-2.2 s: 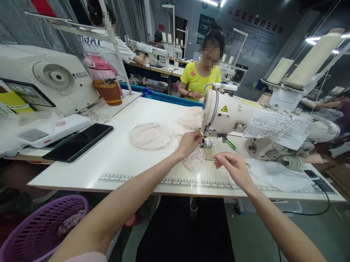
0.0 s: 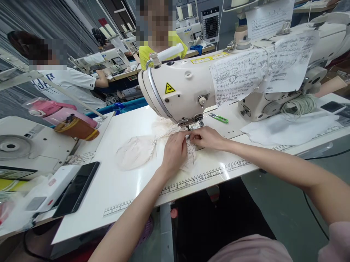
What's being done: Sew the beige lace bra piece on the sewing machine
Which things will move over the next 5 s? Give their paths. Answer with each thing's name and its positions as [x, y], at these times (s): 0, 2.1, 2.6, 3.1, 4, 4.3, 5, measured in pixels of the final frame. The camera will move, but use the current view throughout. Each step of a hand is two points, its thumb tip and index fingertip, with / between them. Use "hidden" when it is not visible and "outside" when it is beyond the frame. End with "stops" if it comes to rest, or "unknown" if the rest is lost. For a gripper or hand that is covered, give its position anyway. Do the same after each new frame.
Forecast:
green thread snips: [219, 119] hidden hidden [207, 135] [209, 135] [209, 134] [207, 131]
left hand: [183, 139]/[191, 134] [193, 139]/[195, 141] [193, 139]/[195, 141] [190, 141]/[192, 141] [191, 141]/[194, 140] [193, 142]/[195, 142] [189, 136]/[192, 136]

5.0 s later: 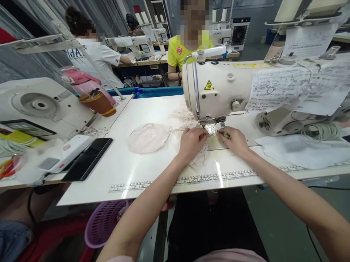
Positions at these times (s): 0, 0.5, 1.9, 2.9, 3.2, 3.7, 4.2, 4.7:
green thread snips: [224, 134] [218, 135] [242, 131] stops
right hand: [220, 134]/[218, 134] [219, 135]/[217, 133] [258, 203]/[247, 192] [218, 126]/[219, 134] [218, 124]/[217, 128] [215, 122]/[214, 127] stops

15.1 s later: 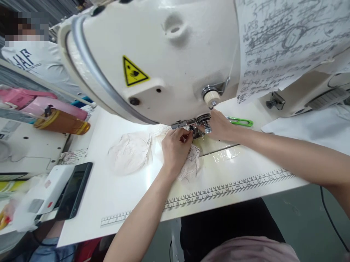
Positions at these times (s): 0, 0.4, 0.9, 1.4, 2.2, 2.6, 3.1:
right hand: [197, 121]/[194, 124] [199, 122]/[198, 125] [199, 121]/[198, 125] [199, 122]/[205, 127] [199, 122]/[204, 127] [199, 123]/[202, 127] [197, 124]/[195, 128]

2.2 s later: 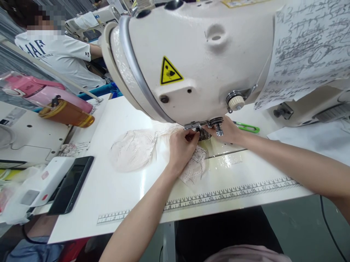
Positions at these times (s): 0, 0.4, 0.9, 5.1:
right hand: [207, 125]/[211, 130] [207, 125]/[209, 130] [205, 126]/[202, 130] [198, 130]/[209, 136]

